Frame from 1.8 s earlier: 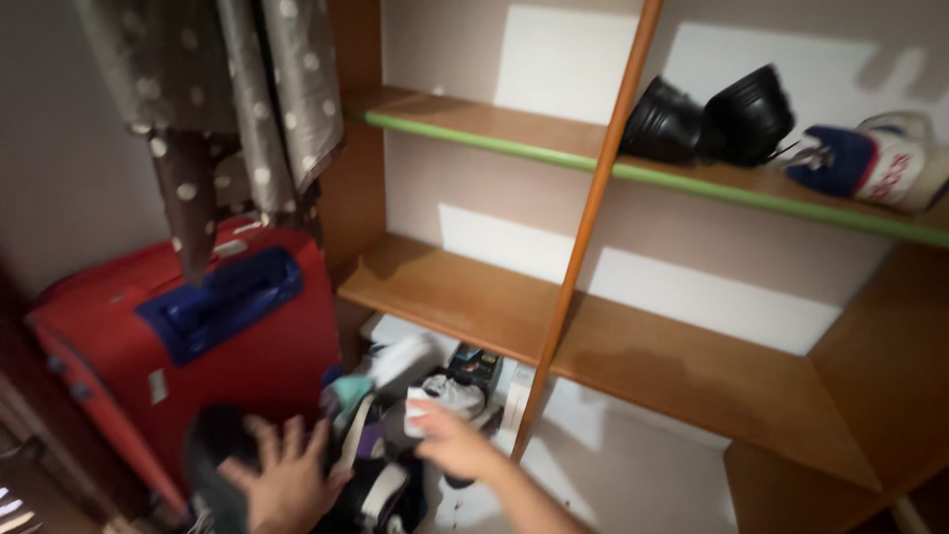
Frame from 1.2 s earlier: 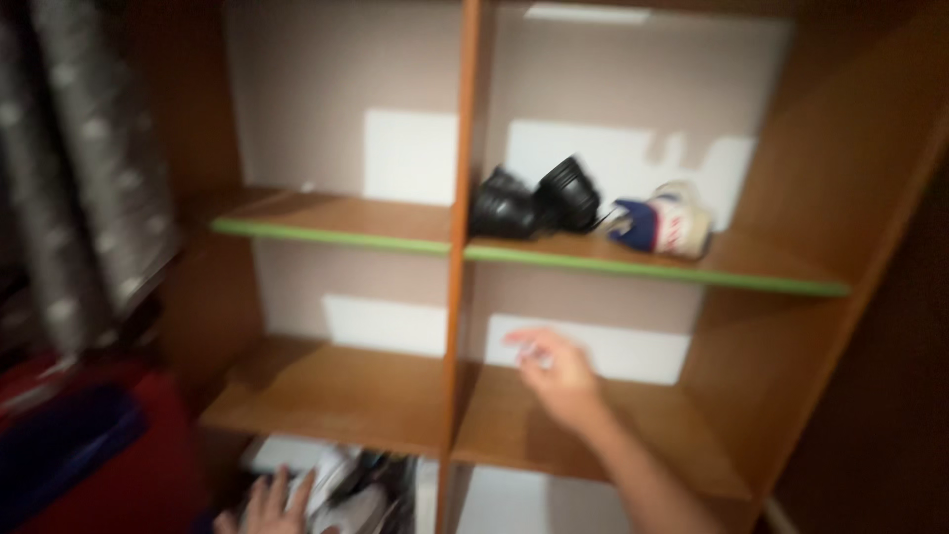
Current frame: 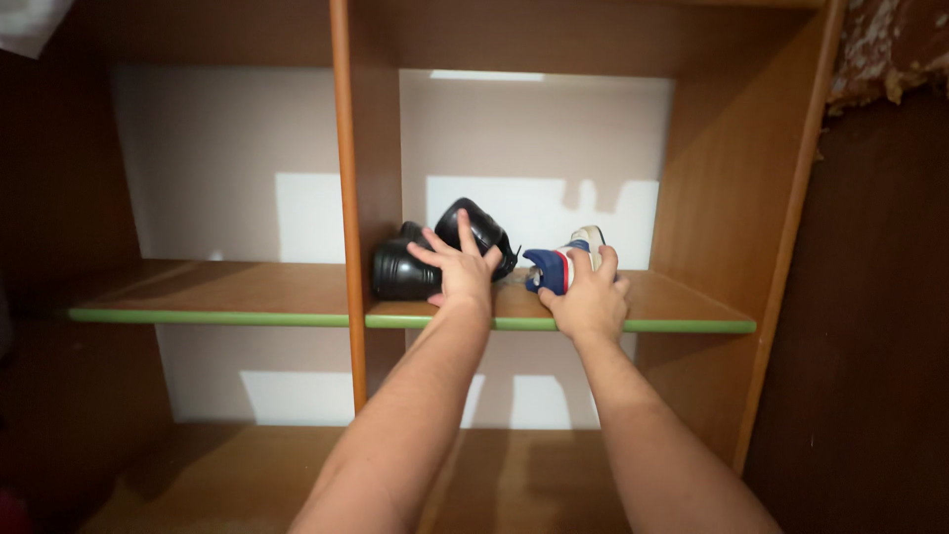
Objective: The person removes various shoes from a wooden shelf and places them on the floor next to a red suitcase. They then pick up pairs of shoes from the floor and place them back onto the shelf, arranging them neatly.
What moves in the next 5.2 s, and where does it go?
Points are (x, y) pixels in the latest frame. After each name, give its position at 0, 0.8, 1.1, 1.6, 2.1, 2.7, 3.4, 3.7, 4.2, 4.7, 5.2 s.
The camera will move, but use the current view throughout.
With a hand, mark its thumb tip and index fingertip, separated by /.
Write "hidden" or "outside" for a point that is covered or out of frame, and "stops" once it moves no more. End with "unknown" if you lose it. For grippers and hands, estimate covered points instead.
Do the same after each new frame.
black lace-up shoe: (400, 267) (384, 260) (353, 285) (289, 379) outside outside outside outside outside outside outside
black lace-up shoe: (477, 237) (477, 240) (454, 243) (411, 263) outside outside outside outside outside outside outside
white and navy high-top sneaker: (566, 263) (565, 260) (558, 265) (523, 379) outside outside outside outside outside stops
left hand: (425, 302)/(487, 247) (424, 269)/(440, 243) (397, 292)/(416, 255) (271, 447)/(230, 335) outside outside outside outside outside outside outside
right hand: (543, 298)/(571, 254) (542, 291)/(572, 251) (559, 287)/(585, 252) (537, 408)/(572, 372) outside outside outside outside outside outside outside

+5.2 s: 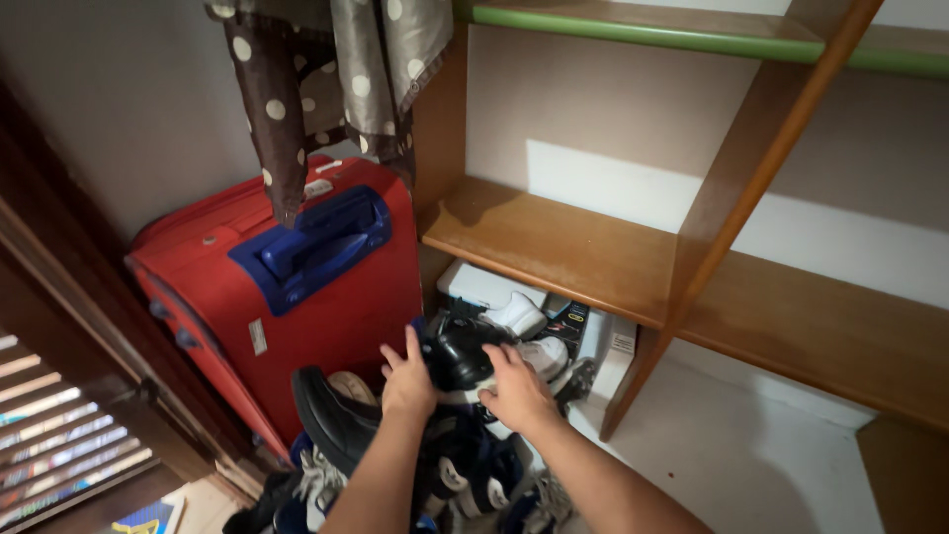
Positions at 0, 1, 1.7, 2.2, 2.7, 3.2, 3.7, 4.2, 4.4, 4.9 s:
black lace-up shoe: (421, 371) (466, 324) outside outside outside outside outside outside stops
black lace-up shoe: (463, 352) (519, 316) outside outside outside outside outside outside stops
left hand: (445, 398)/(408, 326) (482, 349)/(469, 310) outside outside outside outside/(901, 13) outside/(880, 13) (912, 159)/(893, 66) (812, 257)/(789, 182) (528, 446)/(518, 391)
right hand: (482, 395)/(488, 345) (515, 359)/(539, 343) outside outside outside outside outside outside (920, 221)/outside (552, 386)/(577, 320)

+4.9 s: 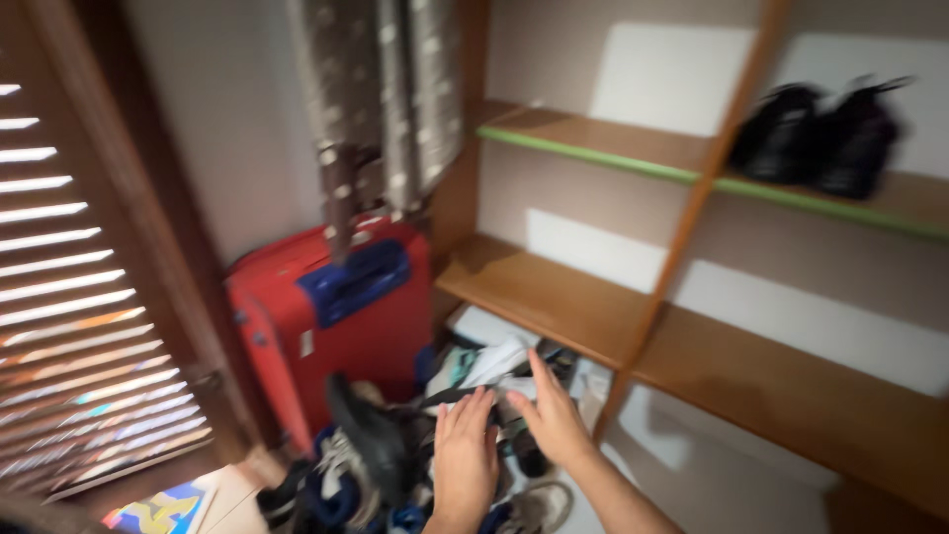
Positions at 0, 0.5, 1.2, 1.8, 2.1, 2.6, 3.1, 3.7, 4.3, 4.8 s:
black slip-on shoe: (374, 439) (368, 436) (365, 434) (435, 400) (499, 394) (576, 407) (599, 419) (626, 436) (639, 457) (658, 446)
black slip-on shoe: hidden hidden hidden hidden hidden hidden hidden hidden (541, 454) (565, 463)
left hand: (491, 435)/(487, 395) (379, 486)/(335, 469) (398, 496)/(383, 477) (469, 491)/(438, 455) outside/(527, 494) (549, 454)/(543, 436) (584, 435)/(591, 412) (606, 470)/(608, 450) (552, 461)/(546, 449) (560, 478)/(556, 449)
right hand: (513, 396)/(536, 352) (400, 495)/(416, 449) (411, 486)/(414, 451) (466, 460)/(484, 430) (531, 455)/(548, 428) (605, 471)/(626, 445) (625, 490)/(681, 449) (633, 494)/(687, 467) (646, 516)/(691, 482) (660, 500)/(705, 467)

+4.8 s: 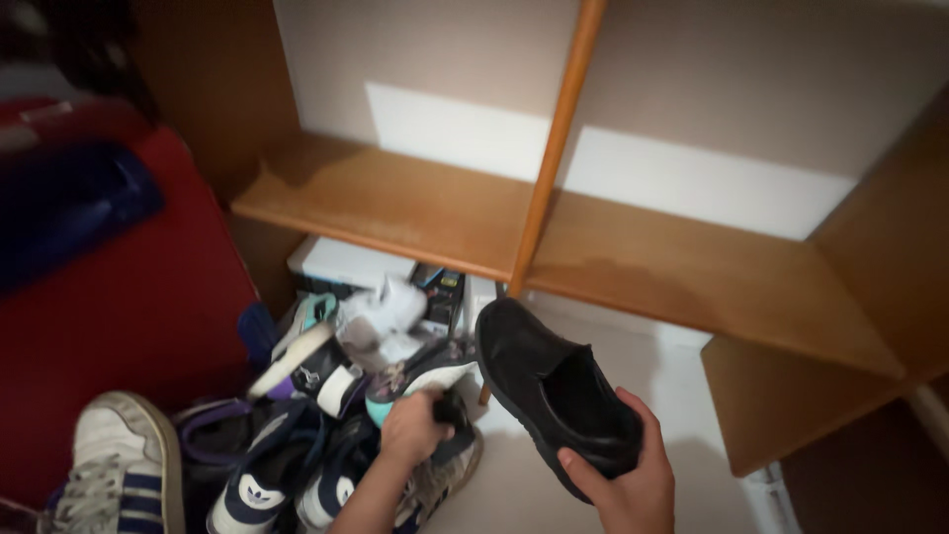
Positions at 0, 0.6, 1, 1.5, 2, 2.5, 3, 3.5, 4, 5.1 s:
black slip-on shoe: (556, 393) (729, 349) outside hidden hidden outside outside outside outside outside
black slip-on shoe: (449, 415) (549, 388) outside outside outside outside outside outside outside outside
left hand: (448, 433)/(440, 398) (521, 468)/(534, 424) outside outside outside outside outside outside outside outside
right hand: (565, 451)/(616, 391) (766, 424)/(859, 369) outside unknown

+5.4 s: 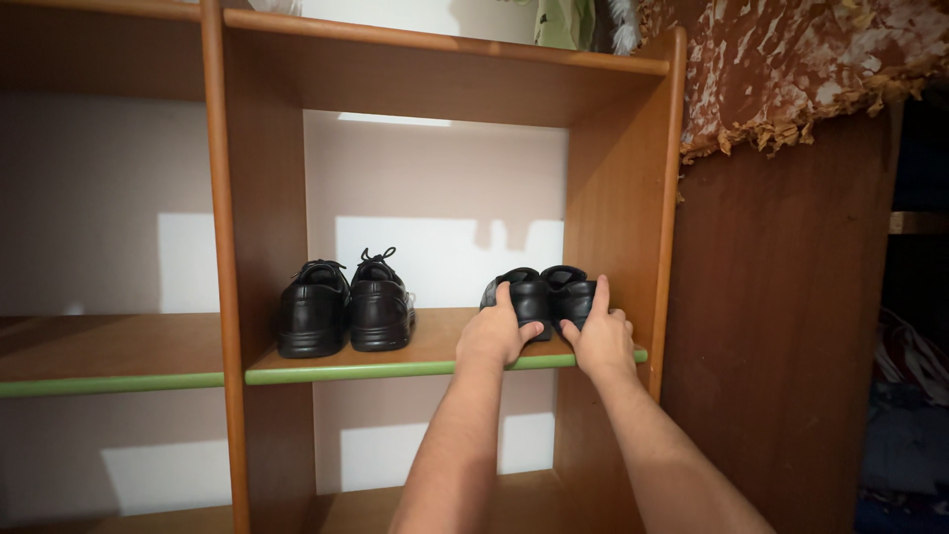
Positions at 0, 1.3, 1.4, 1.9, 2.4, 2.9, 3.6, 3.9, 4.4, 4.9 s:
black lace-up shoe: (313, 310) (308, 303) (309, 303) (313, 299) (319, 298) (332, 300) stops
black slip-on shoe: (569, 298) (579, 301) (579, 301) (577, 300) (582, 301) (581, 302) (600, 317) (576, 294) (588, 305) (585, 303)
left hand: (540, 327)/(498, 281) (408, 324)/(360, 282) (408, 328)/(360, 286) (405, 321)/(365, 284) (416, 318)/(367, 283) (357, 332)/(297, 285) (388, 349)/(305, 278) stops
right hand: (563, 326)/(607, 276) (569, 327)/(621, 283) (570, 327)/(621, 282) (570, 328)/(621, 282) (574, 328)/(625, 284) (572, 328)/(624, 285) (502, 316)/(549, 279) (521, 302)/(552, 288) (505, 320)/(541, 295) (497, 323)/(536, 290)

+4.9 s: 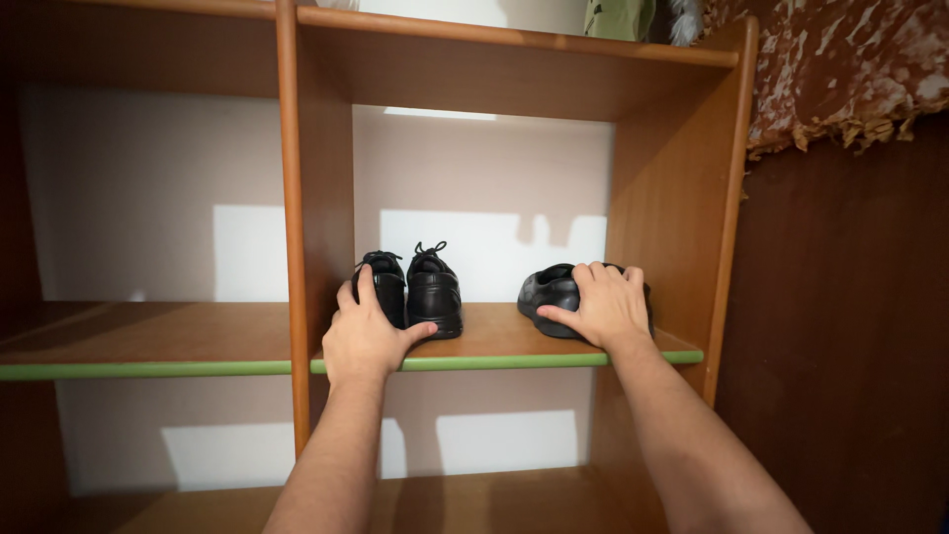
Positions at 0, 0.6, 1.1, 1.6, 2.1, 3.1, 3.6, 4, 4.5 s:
black slip-on shoe: (629, 292) (608, 301) stops
left hand: (436, 331)/(361, 266) (427, 313)/(356, 265) outside unknown
right hand: (541, 311)/(579, 280) (539, 381)/(576, 324) (474, 503)/(523, 443) outside outside outside outside outside outside

